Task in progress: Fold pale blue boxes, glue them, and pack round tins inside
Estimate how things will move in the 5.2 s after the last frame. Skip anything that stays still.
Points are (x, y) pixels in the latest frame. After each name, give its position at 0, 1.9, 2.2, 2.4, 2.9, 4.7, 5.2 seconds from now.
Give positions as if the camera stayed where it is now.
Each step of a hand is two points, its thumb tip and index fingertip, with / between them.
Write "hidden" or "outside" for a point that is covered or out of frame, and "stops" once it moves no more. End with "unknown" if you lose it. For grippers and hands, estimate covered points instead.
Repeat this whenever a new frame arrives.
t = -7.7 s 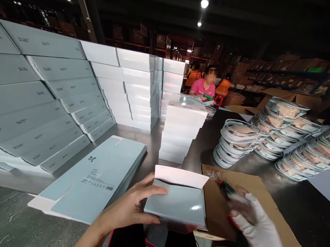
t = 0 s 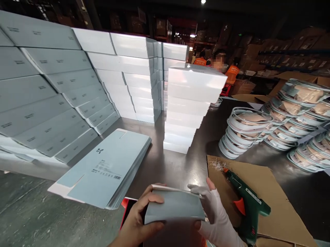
green hot glue gun: (249, 200) (249, 200) (249, 200) (249, 200) (249, 200) (235, 192) (249, 195)
pale blue box: (174, 218) (179, 190) (183, 198) (180, 194) (175, 188) (177, 180) (180, 185)
round clear beauty tin: (250, 121) (274, 139) hidden hidden hidden hidden hidden
left hand: (162, 221)/(160, 203) (148, 200)/(164, 167) (155, 207)/(168, 170) unknown
right hand: (190, 222)/(197, 178) (280, 130)/(263, 134) unknown

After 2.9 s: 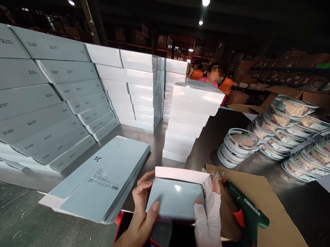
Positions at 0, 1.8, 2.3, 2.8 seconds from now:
green hot glue gun: (249, 209) (235, 203) (248, 206) (248, 206)
pale blue box: (177, 199) (178, 190) (182, 196) (181, 198)
left hand: (153, 197)/(157, 185) (170, 195)/(172, 176) (168, 212)/(175, 186) (164, 210)/(157, 181)
right hand: (195, 200)/(211, 178) (223, 213)/(219, 214) (257, 209)/(254, 200) (200, 210)/(199, 189)

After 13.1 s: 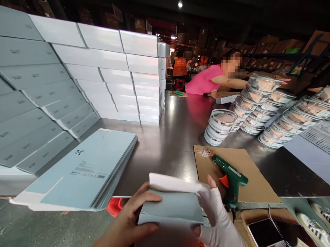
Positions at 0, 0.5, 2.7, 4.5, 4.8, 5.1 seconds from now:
green hot glue gun: (230, 176) (230, 176) (230, 176) hidden (201, 171) hidden
pale blue box: (171, 214) (162, 215) (166, 179) (173, 167) stops
round clear beauty tin: (224, 119) (224, 119) (139, 142) hidden hidden hidden
left hand: (154, 225)/(157, 200) (146, 204)/(148, 200) (144, 180)/(155, 153) (168, 173)/(170, 157) (168, 173)/(170, 158) (163, 171)/(165, 156)
right hand: (195, 214)/(198, 177) (193, 225)/(191, 191) (191, 131)/(194, 127) unknown

